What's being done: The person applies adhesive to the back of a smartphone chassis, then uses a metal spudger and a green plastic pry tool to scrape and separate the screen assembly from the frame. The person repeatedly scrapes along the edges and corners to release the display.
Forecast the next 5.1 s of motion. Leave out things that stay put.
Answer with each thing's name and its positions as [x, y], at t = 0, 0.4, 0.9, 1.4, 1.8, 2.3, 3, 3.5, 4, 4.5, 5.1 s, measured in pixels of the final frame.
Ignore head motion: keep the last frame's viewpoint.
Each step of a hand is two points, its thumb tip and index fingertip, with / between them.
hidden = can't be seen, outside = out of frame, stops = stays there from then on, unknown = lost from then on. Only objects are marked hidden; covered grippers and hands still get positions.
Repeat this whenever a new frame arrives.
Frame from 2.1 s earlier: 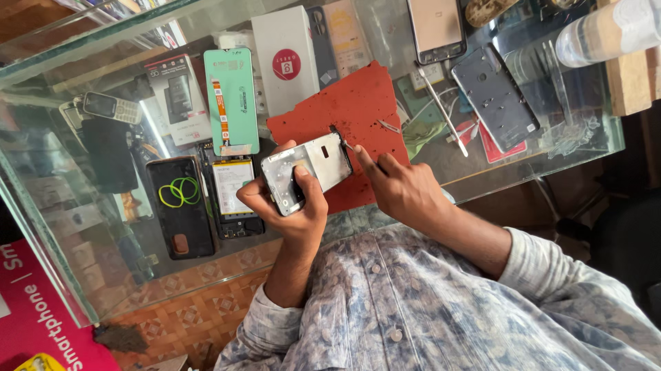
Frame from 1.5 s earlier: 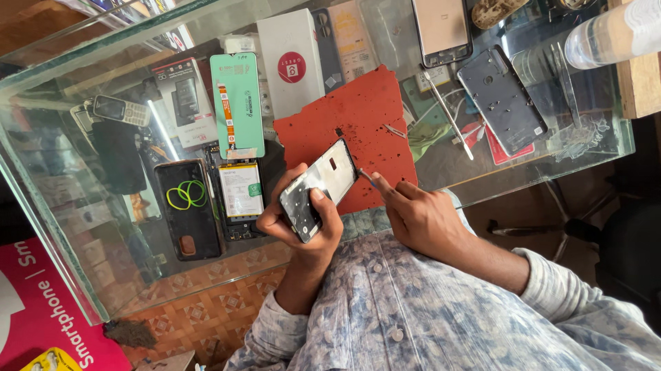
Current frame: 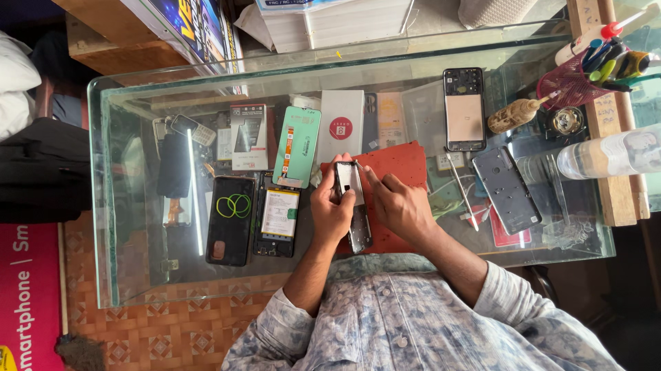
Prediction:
blue-handled craft knife: [366, 172] [367, 182] [368, 190] [427, 156] stops
stained squeeze bottle with needle tip: [514, 114] [514, 114] [514, 114] [514, 114] [514, 114] [490, 132] [407, 187] [404, 190] [407, 197] stops
right hand: [379, 193]/[367, 167] [384, 205]/[372, 179] [387, 212]/[371, 186] [431, 181]/[426, 148] [495, 135]/[541, 112] [480, 147]/[501, 126] [403, 198]/[407, 171] [402, 201]/[406, 175] [404, 208]/[408, 181] stops

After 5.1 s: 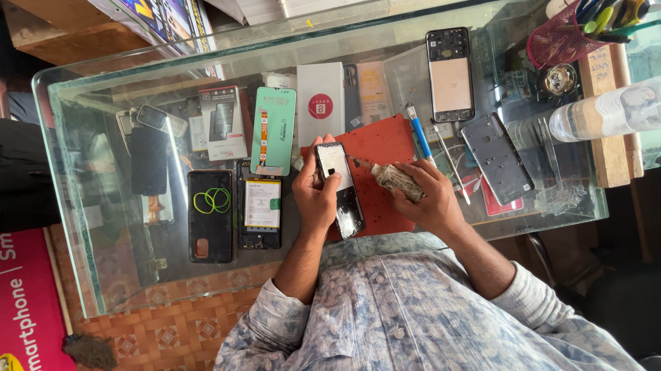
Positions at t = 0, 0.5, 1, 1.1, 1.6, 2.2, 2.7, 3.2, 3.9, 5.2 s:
smartphone chassis with silver plate: [340, 189] [340, 189] [330, 181] [329, 180] [330, 181] [331, 180] [337, 193] [340, 206] [349, 184] [355, 185]
stained squeeze bottle with needle tip: [397, 180] [405, 206] [420, 235] [421, 237] [418, 235] [417, 216] [524, 82] [520, 78] stops
left hand: [335, 174]/[318, 138] [335, 174]/[318, 138] [324, 171]/[300, 135] [323, 170]/[299, 134] [324, 171]/[299, 135] [324, 169]/[301, 134] [328, 170]/[317, 138] [339, 170]/[348, 162] [345, 166]/[337, 127] [349, 170]/[340, 129]
right hand: [396, 192]/[398, 164] [405, 216]/[406, 187] [421, 247]/[417, 217] [423, 249]/[418, 220] [418, 247]/[414, 217] [421, 228]/[418, 200] [510, 97]/[548, 65] [417, 168]/[420, 163] [392, 166]/[400, 161] [366, 153]/[371, 148]

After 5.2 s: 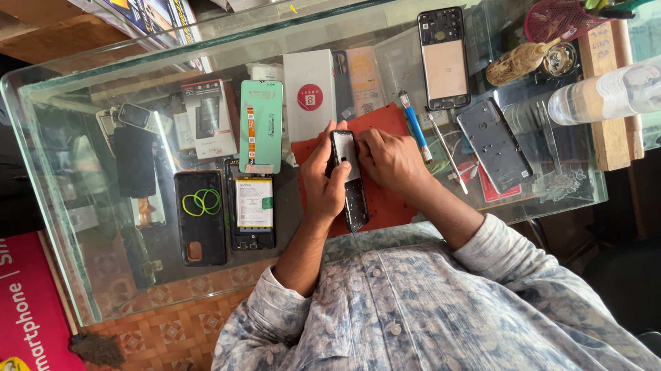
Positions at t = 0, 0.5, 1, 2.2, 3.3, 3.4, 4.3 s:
small thin metal scraper blade: hidden [365, 175] [376, 210] [356, 133] [370, 183] [373, 192] [373, 185]
right hand: [360, 146]/[365, 141] [370, 179]/[374, 173] [383, 217]/[385, 211] [364, 136]/[368, 133] [375, 190]/[379, 185] [378, 199]/[381, 193] [379, 190]/[381, 185]

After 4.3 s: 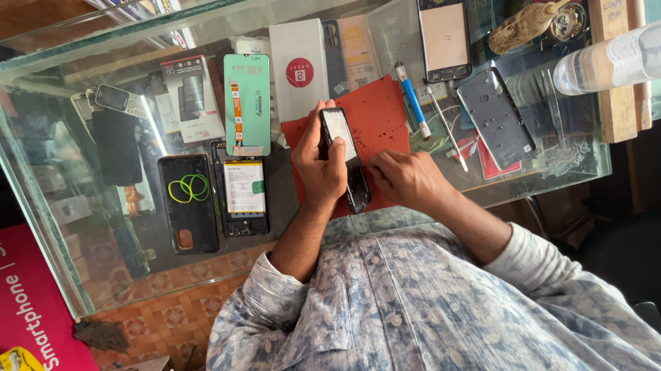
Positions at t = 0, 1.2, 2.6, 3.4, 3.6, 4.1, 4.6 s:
small thin metal scraper blade: [366, 166] [352, 116] [361, 157] [353, 127] [352, 122] hidden hidden
right hand: [372, 171]/[374, 166] [356, 120]/[357, 114] [368, 163]/[368, 157] [359, 134]/[361, 126] [359, 127]/[362, 122] [352, 116]/[355, 110] [357, 131]/[356, 121]

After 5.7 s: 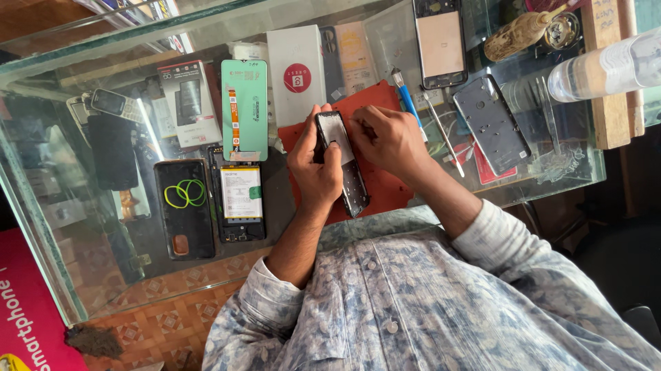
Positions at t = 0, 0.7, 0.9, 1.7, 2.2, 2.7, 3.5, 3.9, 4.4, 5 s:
small thin metal scraper blade: [351, 121] hidden hidden hidden hidden hidden hidden hidden [370, 190] [364, 175]
right hand: [354, 125]/[357, 120] [352, 128]/[355, 124] [352, 131]/[355, 125] [359, 147]/[363, 139] [356, 147]/[362, 140] [356, 145]/[362, 139] [348, 110]/[352, 110] [350, 123]/[355, 119] [374, 195]/[377, 188] [372, 177]/[372, 173]

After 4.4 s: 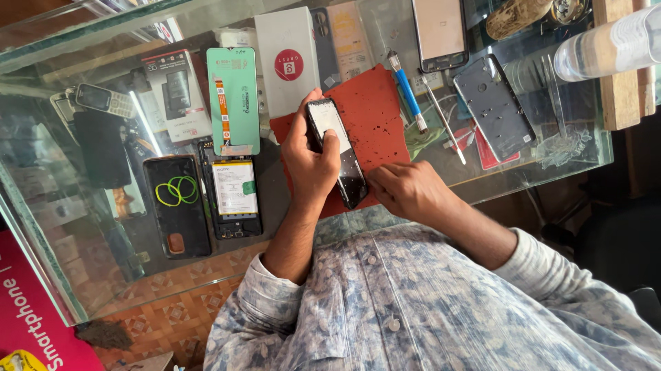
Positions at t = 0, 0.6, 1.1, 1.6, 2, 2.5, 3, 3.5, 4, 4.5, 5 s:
small thin metal scraper blade: [368, 181] [361, 166] [361, 163] [364, 169] [357, 150] [349, 120] hidden hidden hidden hidden hidden
right hand: [372, 187]/[375, 179] [369, 168]/[369, 164] [366, 168]/[368, 161] [370, 179]/[370, 170] [362, 160]/[365, 153] [357, 123]/[354, 115] [351, 124]/[354, 119] [350, 130]/[352, 122] [354, 139]/[356, 133] [359, 154]/[361, 145] [365, 173]/[364, 163]

